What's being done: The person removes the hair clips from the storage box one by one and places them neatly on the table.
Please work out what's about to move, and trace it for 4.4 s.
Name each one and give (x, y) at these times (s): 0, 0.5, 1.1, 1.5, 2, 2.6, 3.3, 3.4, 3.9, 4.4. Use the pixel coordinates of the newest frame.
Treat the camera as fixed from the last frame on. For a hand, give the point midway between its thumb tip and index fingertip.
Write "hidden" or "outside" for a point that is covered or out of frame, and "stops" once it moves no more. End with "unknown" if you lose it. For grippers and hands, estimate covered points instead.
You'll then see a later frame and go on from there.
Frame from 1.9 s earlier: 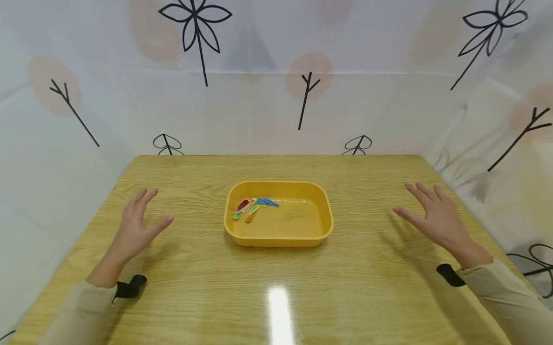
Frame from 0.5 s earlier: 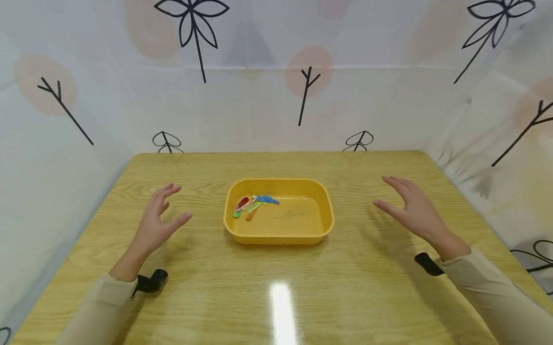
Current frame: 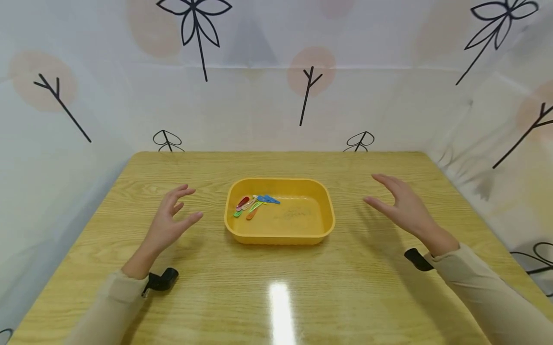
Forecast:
left hand: (204, 203) (214, 205) (232, 209) (240, 215) stops
right hand: (378, 188) (363, 187) (348, 182) (341, 177) (331, 172) (320, 168) (303, 175) (300, 178) (287, 186) (276, 193)

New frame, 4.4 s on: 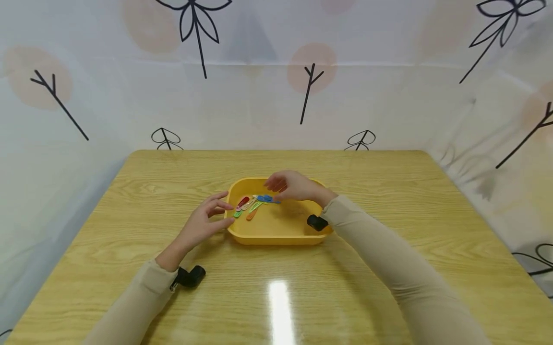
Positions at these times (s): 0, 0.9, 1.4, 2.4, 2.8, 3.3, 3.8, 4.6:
blue hair clip: (264, 198) (264, 198) (265, 198) (262, 187) (266, 184) (279, 180) (304, 183) (331, 186)
right hand: (276, 192) (271, 202) (272, 199) (268, 188) (271, 185) (286, 182) (311, 184) (337, 187)

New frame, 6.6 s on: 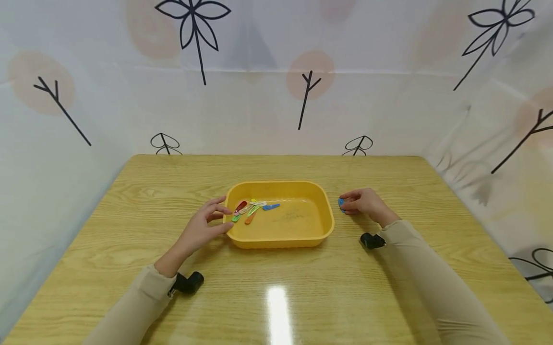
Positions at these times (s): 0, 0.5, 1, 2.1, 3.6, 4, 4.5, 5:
right hand: (350, 203) (350, 201) (357, 197) (334, 182) (287, 192) (284, 199) (280, 206) (276, 209)

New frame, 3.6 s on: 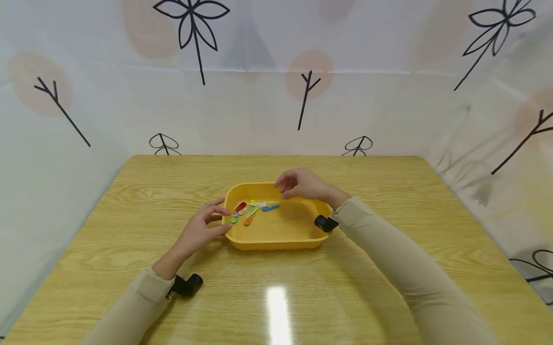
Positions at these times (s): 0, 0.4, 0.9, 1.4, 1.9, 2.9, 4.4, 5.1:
blue hair clip: (270, 208) (270, 208) (270, 208) (269, 208) (269, 208) (269, 202) (314, 196) (338, 190)
right hand: (287, 193) (284, 200) (280, 207) (275, 210) (277, 208) (276, 202) (323, 197) (346, 190)

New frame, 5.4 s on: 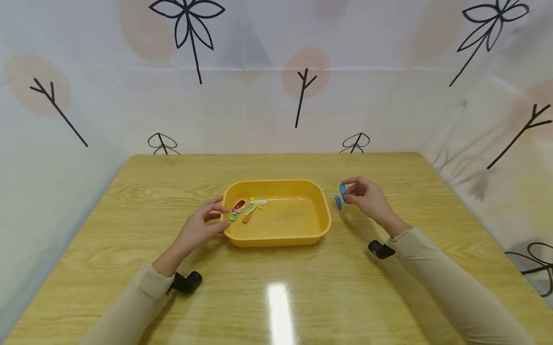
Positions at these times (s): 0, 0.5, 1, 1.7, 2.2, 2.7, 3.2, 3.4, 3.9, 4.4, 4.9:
blue hair clip: (343, 190) (351, 197) (349, 201) stops
right hand: (352, 190) (361, 196) (358, 200) (357, 200) (361, 191) (352, 182) (338, 177) (331, 177) (312, 178) (298, 181) (283, 188)

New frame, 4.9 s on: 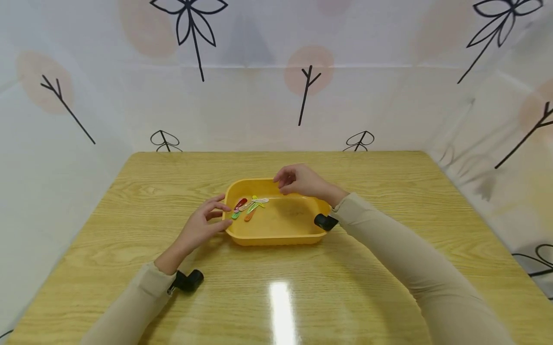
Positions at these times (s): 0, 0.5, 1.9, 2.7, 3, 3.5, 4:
white hair clip: (262, 200) (262, 200) (265, 206) (261, 212) (261, 211) (260, 208) (261, 201)
right hand: (285, 187) (275, 196) (272, 205) (267, 213) (267, 212) (268, 209) (271, 199)

